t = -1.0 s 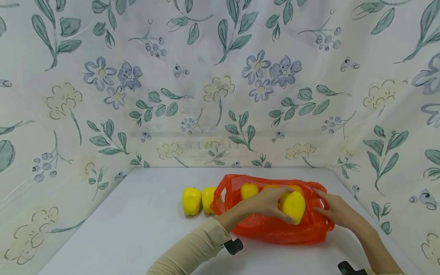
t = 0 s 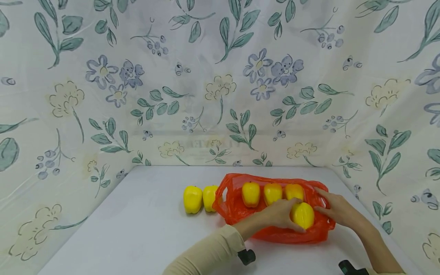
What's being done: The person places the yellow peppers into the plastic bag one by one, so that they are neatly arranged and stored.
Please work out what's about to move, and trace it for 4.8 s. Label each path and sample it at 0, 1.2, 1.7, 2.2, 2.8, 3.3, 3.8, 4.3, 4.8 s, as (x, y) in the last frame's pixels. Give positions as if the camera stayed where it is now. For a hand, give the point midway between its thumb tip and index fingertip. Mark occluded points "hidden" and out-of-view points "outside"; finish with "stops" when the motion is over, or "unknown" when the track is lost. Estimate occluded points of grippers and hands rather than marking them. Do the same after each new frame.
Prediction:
yellow pepper: (193, 199) (193, 199) (193, 199) (193, 199) (193, 199) (193, 199) (193, 199) (190, 191) (191, 183)
left hand: (300, 216) (264, 200) (209, 183) (188, 186) (187, 194) (188, 196) (188, 197) (184, 189) (185, 181)

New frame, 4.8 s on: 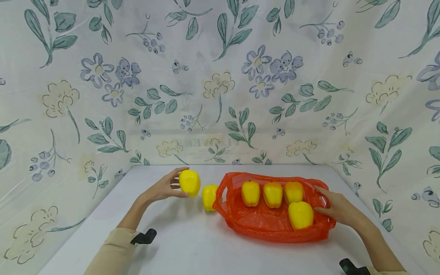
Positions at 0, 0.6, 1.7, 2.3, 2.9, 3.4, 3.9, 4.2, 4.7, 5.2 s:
yellow pepper: (190, 183) (201, 173) (255, 187) (275, 204) (279, 215) stops
left hand: (184, 181) (196, 172) (251, 185) (270, 202) (273, 215) (273, 214) (258, 199) (238, 184) (209, 177) (203, 188)

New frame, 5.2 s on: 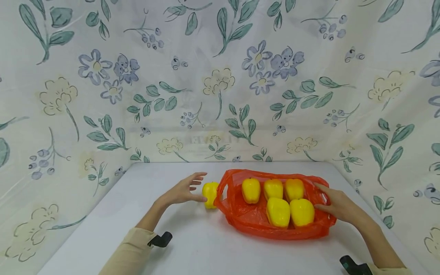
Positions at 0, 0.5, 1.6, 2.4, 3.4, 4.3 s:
yellow pepper: (210, 195) (211, 195) (210, 192) (208, 173) (250, 196) (253, 212)
left hand: (203, 187) (207, 193) (206, 191) (205, 173) (246, 195) (250, 210)

